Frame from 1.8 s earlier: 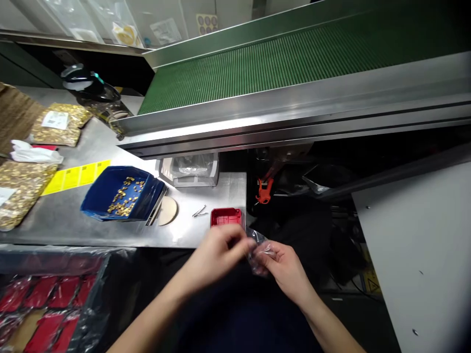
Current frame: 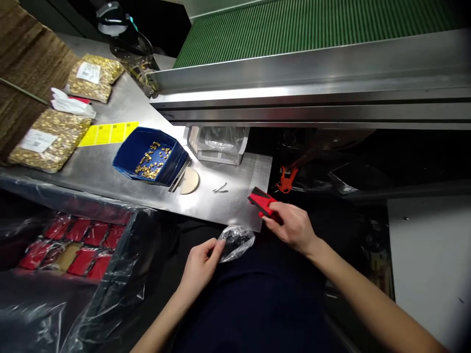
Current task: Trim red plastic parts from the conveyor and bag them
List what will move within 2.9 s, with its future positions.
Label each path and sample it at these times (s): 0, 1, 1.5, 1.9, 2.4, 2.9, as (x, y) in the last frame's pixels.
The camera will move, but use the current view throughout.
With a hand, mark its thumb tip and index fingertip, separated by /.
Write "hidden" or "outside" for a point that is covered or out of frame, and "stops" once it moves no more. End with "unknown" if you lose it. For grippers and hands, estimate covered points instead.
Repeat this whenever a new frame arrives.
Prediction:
clear plastic bag: (237, 241) (247, 226) (249, 229) (252, 231) (268, 233) (254, 242)
red plastic housing: (264, 204) (261, 245) (268, 237) (255, 231) (267, 227) (253, 241)
left hand: (224, 243)/(213, 260) (247, 237)/(251, 234) (262, 245)/(266, 245) (269, 255)/(274, 254) (264, 265)/(269, 245) (250, 246)/(256, 234)
right hand: (267, 219)/(266, 212) (262, 251)/(262, 248) (260, 247)/(259, 245) (259, 240)/(266, 233) (280, 227)/(279, 228) (272, 264)/(269, 257)

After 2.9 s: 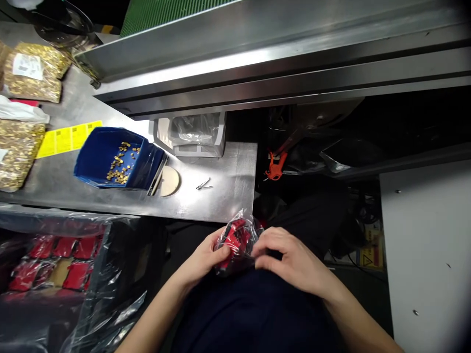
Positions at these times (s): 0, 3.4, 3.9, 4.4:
right hand: (258, 263)/(255, 255) (153, 236)/(163, 239) outside (78, 312)/(86, 289)

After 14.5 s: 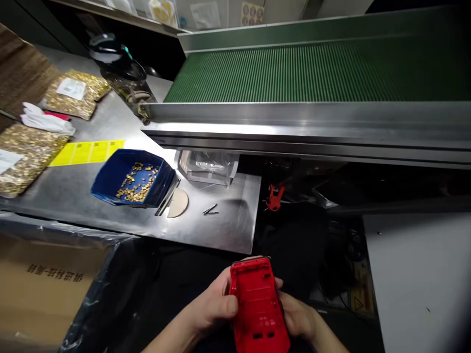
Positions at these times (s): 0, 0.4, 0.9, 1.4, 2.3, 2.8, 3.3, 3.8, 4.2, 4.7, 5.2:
red plastic housing: (258, 306) (270, 335) (271, 343) (269, 342) (269, 340) (263, 346) (250, 344) (256, 339) (257, 346) (261, 349) (259, 352)
metal nail clippers: (210, 210) (210, 210) (210, 210) (210, 210) (210, 210) (210, 210) (236, 219) (256, 311) (255, 318) (259, 311) (250, 312)
left hand: (235, 305)/(269, 275) outside/(276, 305) outside/(288, 336) outside/(287, 327) outside/(284, 335) outside/(271, 298) outside/(258, 292) outside/(264, 287) outside/(265, 293) (258, 351)/(265, 294) outside/(266, 294)
right hand: (295, 335)/(241, 315) (276, 262)/(265, 278) (274, 265)/(275, 303) (286, 267)/(283, 300) (283, 276)/(258, 303) (243, 227)/(239, 223) (235, 223)/(236, 219) (263, 321)/(253, 314) (261, 322)/(252, 318) (271, 316)/(259, 305) (267, 321)/(250, 305)

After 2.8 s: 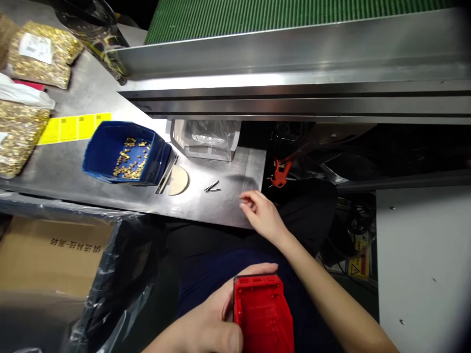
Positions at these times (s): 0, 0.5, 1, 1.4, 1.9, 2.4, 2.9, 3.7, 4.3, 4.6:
red plastic housing: (263, 316) (251, 313) (256, 308) (257, 315) (261, 317) (259, 320) (260, 319) (249, 287) (250, 267) (248, 262)
metal nail clippers: (213, 187) (237, 195) (257, 280) (256, 286) (260, 280) (251, 281) (256, 280) (271, 214) (283, 283) (279, 282)
left hand: (236, 350)/(272, 270) (231, 336)/(259, 264) (261, 333)/(265, 260) (266, 342)/(266, 265) (258, 322)/(266, 266) (258, 327)/(267, 266) (260, 333)/(272, 274) (256, 272)/(248, 242) (237, 239)/(245, 231) (236, 232)/(243, 237)
right hand: (243, 203)/(239, 198) (235, 199)/(237, 195) (264, 292)/(253, 286) (262, 293)/(252, 289) (272, 288)/(260, 278) (267, 291)/(250, 278) (279, 285)/(261, 274) (264, 221)/(259, 224) (255, 296)/(257, 297) (256, 285)/(253, 283)

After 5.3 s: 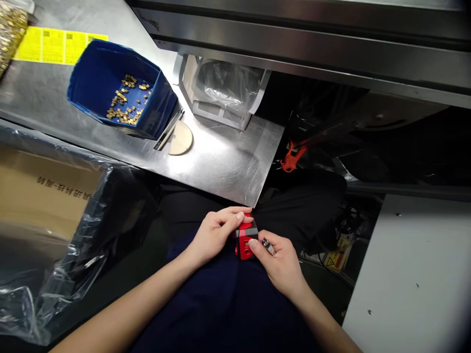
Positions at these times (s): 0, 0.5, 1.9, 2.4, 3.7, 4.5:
red plastic housing: (247, 237) (250, 243) (250, 242) (250, 234) (248, 215) (202, 227)
metal nail clippers: (268, 245) (274, 240) (273, 262) (273, 241) (280, 205) (237, 165)
left hand: (246, 218)/(255, 223) (251, 222)/(260, 224) (252, 258)/(262, 228) (259, 260)/(244, 196) (241, 210)/(251, 199) (184, 202)/(205, 200)
right hand: (251, 240)/(259, 257) (257, 232)/(261, 250) (255, 257)/(253, 265) (260, 241)/(257, 230) (263, 199)/(266, 214) (231, 168)/(235, 165)

